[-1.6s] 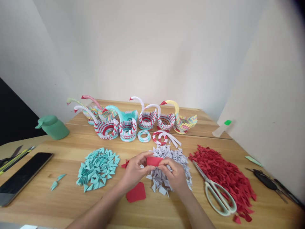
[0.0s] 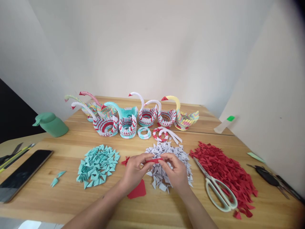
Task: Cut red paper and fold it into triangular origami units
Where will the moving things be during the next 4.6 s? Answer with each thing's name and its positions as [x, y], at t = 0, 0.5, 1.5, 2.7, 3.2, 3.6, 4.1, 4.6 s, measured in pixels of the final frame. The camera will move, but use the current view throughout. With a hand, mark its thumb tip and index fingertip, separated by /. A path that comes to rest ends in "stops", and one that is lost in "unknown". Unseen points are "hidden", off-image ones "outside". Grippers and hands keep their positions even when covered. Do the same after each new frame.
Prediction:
left hand: [153, 163]/[155, 157] [158, 164]/[156, 166] [155, 161]/[152, 165] [151, 157]/[148, 164] [152, 162]/[151, 168] [153, 162]/[153, 168] [155, 163]/[152, 166] [156, 166]/[155, 171]
right hand: [160, 160]/[160, 157] [161, 160]/[159, 157] [158, 161]/[156, 155] [158, 162]/[155, 158] [158, 160]/[157, 163] [158, 161]/[158, 165] [158, 161]/[155, 157] [158, 160]/[157, 164]

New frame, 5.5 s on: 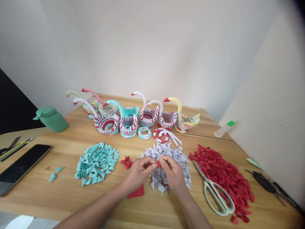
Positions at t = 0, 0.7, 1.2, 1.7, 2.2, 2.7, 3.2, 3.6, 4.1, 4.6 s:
small red paper piece: [158, 164] [154, 158] [151, 158] [151, 158] [152, 159] [153, 160] [153, 157] [153, 161] [151, 163] [149, 163]
left hand: [158, 165]/[155, 170] [154, 159]/[152, 157] [153, 159]/[151, 166] [151, 158]/[146, 168] [153, 161]/[151, 169] [154, 162]/[153, 170] [155, 160]/[151, 165] [154, 161]/[151, 163] [153, 160]/[150, 165] [152, 158]/[150, 165]
right hand: [160, 160]/[159, 165] [160, 161]/[156, 162] [159, 163]/[152, 164] [159, 161]/[154, 162] [158, 160]/[158, 162] [159, 159]/[160, 163] [156, 162]/[156, 153] [158, 161]/[157, 162] [158, 161]/[155, 163] [158, 163]/[151, 164]

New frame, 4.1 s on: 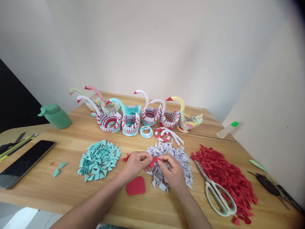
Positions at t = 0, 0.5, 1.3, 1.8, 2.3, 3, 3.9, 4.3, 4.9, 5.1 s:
small red paper piece: [153, 162] [152, 162] [158, 165] [158, 158] [159, 160] [159, 160] [155, 164] stops
left hand: [155, 159]/[152, 163] [155, 157]/[152, 163] [157, 163]/[154, 167] [157, 160]/[154, 165] [159, 164]/[155, 169] [158, 160]/[157, 164] [158, 159]/[154, 166] [157, 158]/[154, 165] [158, 158]/[153, 165] [157, 157]/[153, 162]

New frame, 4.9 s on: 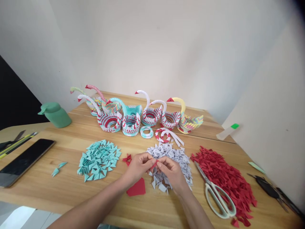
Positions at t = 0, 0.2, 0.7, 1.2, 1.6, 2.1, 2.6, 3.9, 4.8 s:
left hand: [158, 159]/[153, 165] [157, 157]/[153, 163] [155, 157]/[151, 163] [158, 160]/[155, 164] [155, 158]/[153, 163] [157, 160]/[153, 165] [159, 161]/[157, 166] [157, 165]/[156, 169] [159, 166]/[158, 171]
right hand: [157, 161]/[156, 165] [156, 162]/[156, 166] [158, 164]/[154, 166] [158, 163]/[157, 165] [160, 163]/[157, 163] [160, 165]/[154, 166] [159, 162]/[158, 163] [159, 162]/[155, 158] [160, 161]/[161, 166]

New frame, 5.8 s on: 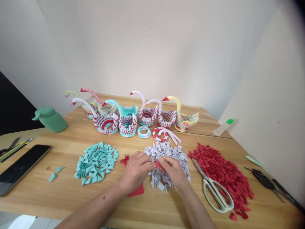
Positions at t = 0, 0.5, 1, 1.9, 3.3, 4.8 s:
small red paper piece: [157, 165] [157, 164] [156, 165] [155, 161] [153, 158] [151, 158]
left hand: [154, 165]/[155, 169] [155, 163]/[153, 169] [155, 164]/[153, 164] [156, 163]/[154, 169] [155, 159]/[152, 167] [154, 158]/[155, 168]
right hand: [158, 158]/[161, 169] [158, 160]/[158, 170] [157, 160]/[158, 170] [157, 158]/[159, 166] [156, 159]/[154, 161] [155, 162]/[150, 157]

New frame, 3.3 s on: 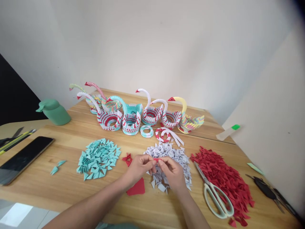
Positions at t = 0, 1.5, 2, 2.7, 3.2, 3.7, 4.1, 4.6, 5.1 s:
right hand: [159, 160]/[156, 163] [158, 163]/[153, 158] [160, 162]/[156, 161] [160, 163]/[152, 157] [161, 162]/[158, 164] [162, 161]/[161, 167] [164, 158]/[162, 165] [159, 160]/[159, 166] [160, 159]/[157, 164]

